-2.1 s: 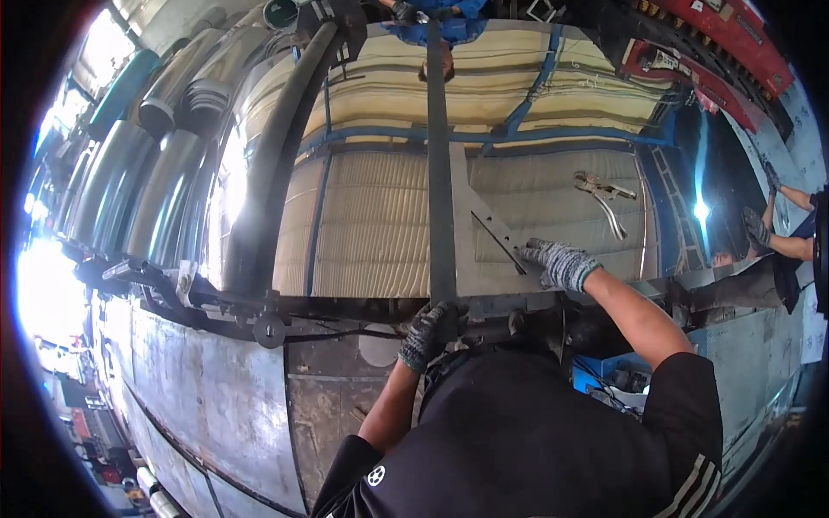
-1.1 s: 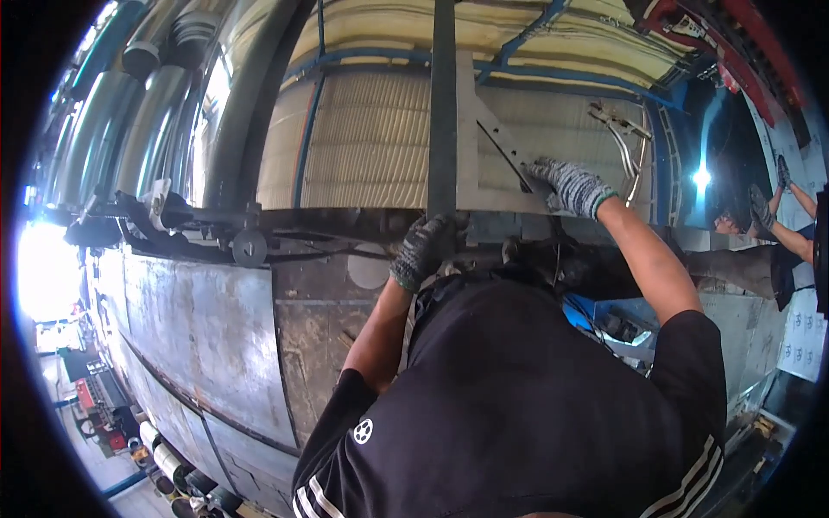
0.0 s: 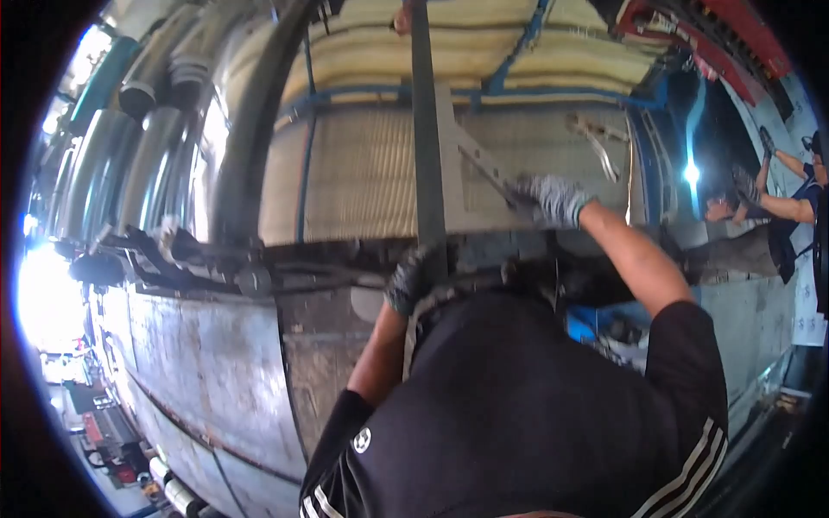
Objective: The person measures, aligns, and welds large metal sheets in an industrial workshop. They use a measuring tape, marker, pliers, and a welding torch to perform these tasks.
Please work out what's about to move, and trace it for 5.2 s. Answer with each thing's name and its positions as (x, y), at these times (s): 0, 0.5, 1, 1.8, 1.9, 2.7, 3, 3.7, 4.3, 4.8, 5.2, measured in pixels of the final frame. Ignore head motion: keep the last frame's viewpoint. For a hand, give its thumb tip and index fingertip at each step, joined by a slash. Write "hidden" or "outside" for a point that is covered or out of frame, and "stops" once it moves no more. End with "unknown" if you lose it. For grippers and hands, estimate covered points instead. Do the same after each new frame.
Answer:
silver locking pliers: (597, 140) (597, 140) (597, 140) (597, 140) (597, 140) (597, 140) (597, 140) (597, 140) (597, 140) (588, 133) (506, 191)
long dark metal straightedge: (425, 117) (424, 147) (431, 126) (427, 121) (425, 119) (427, 141) (427, 137) (427, 138) (427, 109) stops
left hand: (447, 264)/(452, 251) (399, 263)/(395, 250) (459, 241)/(462, 224) (453, 235)/(461, 222) (453, 237)/(459, 224) (423, 262)/(430, 241) (429, 240)/(446, 238) (439, 255)/(443, 244) (376, 267)/(377, 257) (426, 209)/(423, 192) (487, 175)/(457, 124)
right hand: (535, 216)/(512, 187) (535, 210)/(512, 180) (577, 226)/(565, 201) (572, 227)/(569, 205) (572, 227)/(569, 206) (556, 228)/(553, 201) (559, 232)/(552, 203) (561, 233)/(552, 205) (605, 152)/(612, 157) (590, 141)/(595, 137) (529, 238)/(530, 208)

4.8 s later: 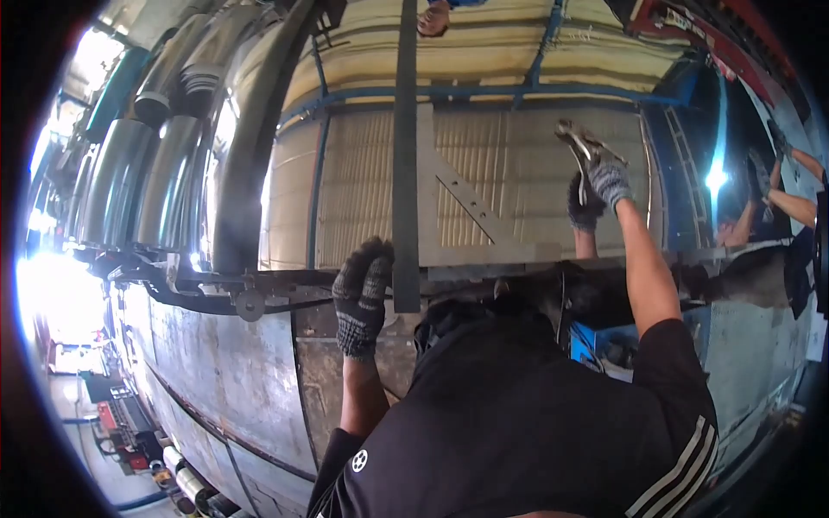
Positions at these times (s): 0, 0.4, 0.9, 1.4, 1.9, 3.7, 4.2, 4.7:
triangular metal set square: (464, 199) (464, 199) (464, 199) (464, 199) (464, 199) (464, 199) (468, 198) (519, 283)
silver locking pliers: (586, 152) (442, 261) (338, 341) (349, 329) (358, 310) (376, 292) (375, 299) (375, 299)
left hand: (380, 262)/(380, 243) (417, 245)/(397, 183) (345, 284)/(359, 277) (356, 289)/(363, 272) (393, 253)/(404, 242) (385, 297)/(397, 289) (356, 329)/(361, 322) (342, 357)/(344, 358)
right hand: (588, 160)/(594, 155) (466, 304)/(470, 272) (326, 359)/(354, 305) (341, 342)/(335, 331) (347, 322)/(343, 325) (340, 316)/(349, 307) (505, 258)/(515, 232) (523, 359)/(546, 357)

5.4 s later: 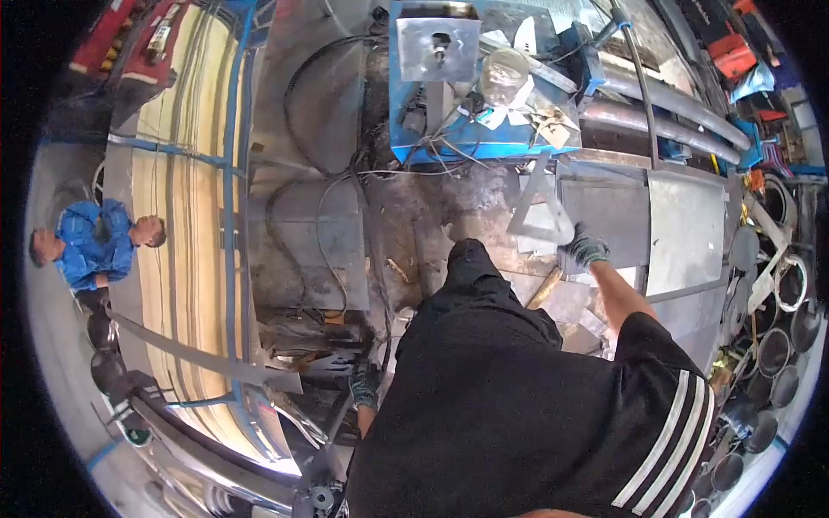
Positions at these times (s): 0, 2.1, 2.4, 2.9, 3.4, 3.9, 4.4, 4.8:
black and red cutting torch with hose: hidden outside outside outside hidden outside (274, 345) (253, 274)
left hand: (379, 366)/(376, 363) (400, 480)/(400, 478) (357, 517)/(354, 514) outside unknown
right hand: (559, 252)/(575, 235) (412, 289)/(417, 286) (392, 311)/(394, 307) (351, 322)/(348, 319) (387, 289)/(380, 287) (320, 417)/(294, 430) (296, 398)/(302, 395) (230, 316)/(245, 337)

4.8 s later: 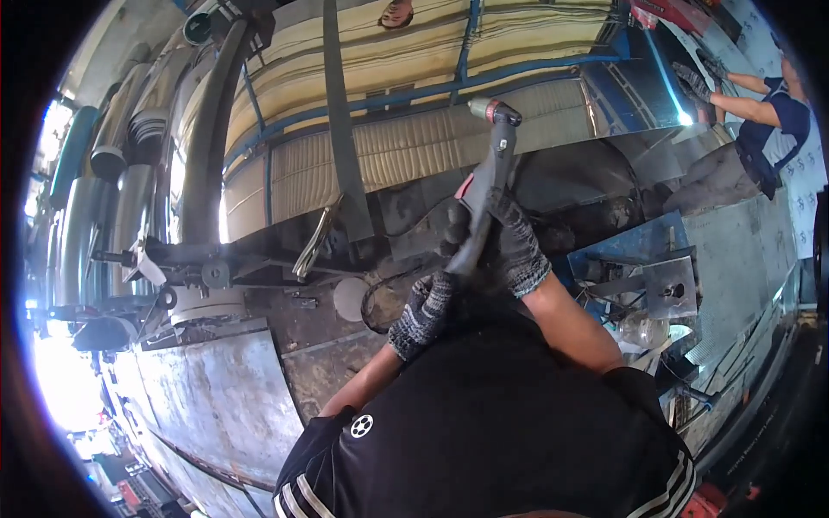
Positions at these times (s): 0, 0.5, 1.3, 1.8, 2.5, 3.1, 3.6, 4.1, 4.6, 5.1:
black and red cutting torch with hose: (490, 181) (483, 127) hidden hidden outside outside outside outside outside outside
left hand: (449, 275)/(461, 287) (452, 204)/(462, 226) (442, 254)/(430, 245) outside (330, 41)/(330, 45) (338, 48)/(332, 47) stops
right hand: (495, 191)/(457, 199) (499, 117)/(446, 124) outside outside outside outside outside outside outside outside

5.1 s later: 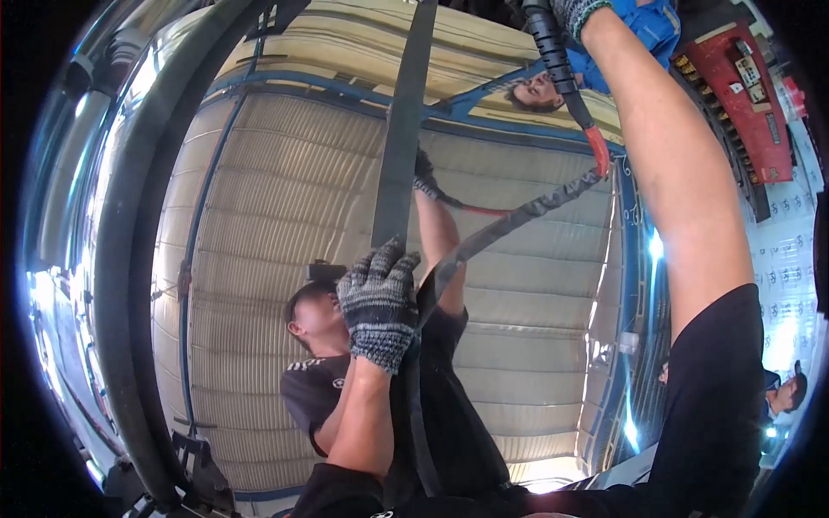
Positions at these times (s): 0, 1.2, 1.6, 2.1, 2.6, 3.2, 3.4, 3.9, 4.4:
black and red cutting torch with hose: (538, 13) (432, 45) (434, 48) (437, 48) (435, 51) (445, 51) (445, 51) (445, 55) (457, 61)
right hand: outside (429, 20)/(427, 36) (424, 18)/(425, 35) (433, 19)/(427, 38) (430, 24)/(429, 41) (438, 21)/(437, 39) (440, 25)/(438, 42) (434, 28)/(434, 45) (442, 38)/(446, 50)

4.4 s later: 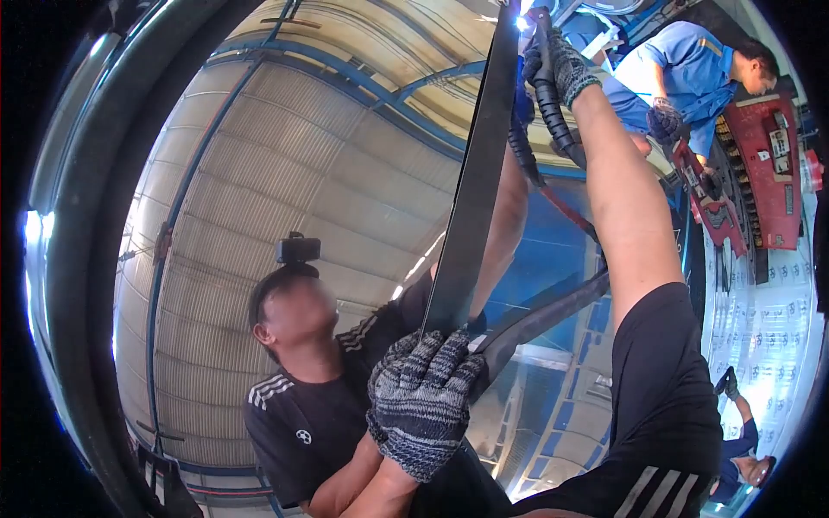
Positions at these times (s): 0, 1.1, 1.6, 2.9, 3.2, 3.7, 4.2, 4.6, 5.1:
black and red cutting torch with hose: (544, 58) (569, 67) (572, 75) (580, 90) (571, 93) (571, 97) (566, 126) (554, 134) (564, 125)
left hand: (466, 375)/(472, 361) (506, 367)/(511, 344) (518, 359)/(520, 334) (535, 362)/(545, 321) (528, 365)/(551, 320) (536, 355)/(542, 321) (521, 385)/(510, 353) (474, 367)/(473, 348) (462, 417)/(470, 386)
right hand: (534, 25)/(532, 42) (576, 27)/(561, 45) (577, 37)/(565, 53) (592, 49)/(570, 57) (570, 60)/(556, 58) (568, 69)/(546, 68) (571, 97)/(551, 89) (585, 92)/(538, 101) (608, 73)/(533, 89)

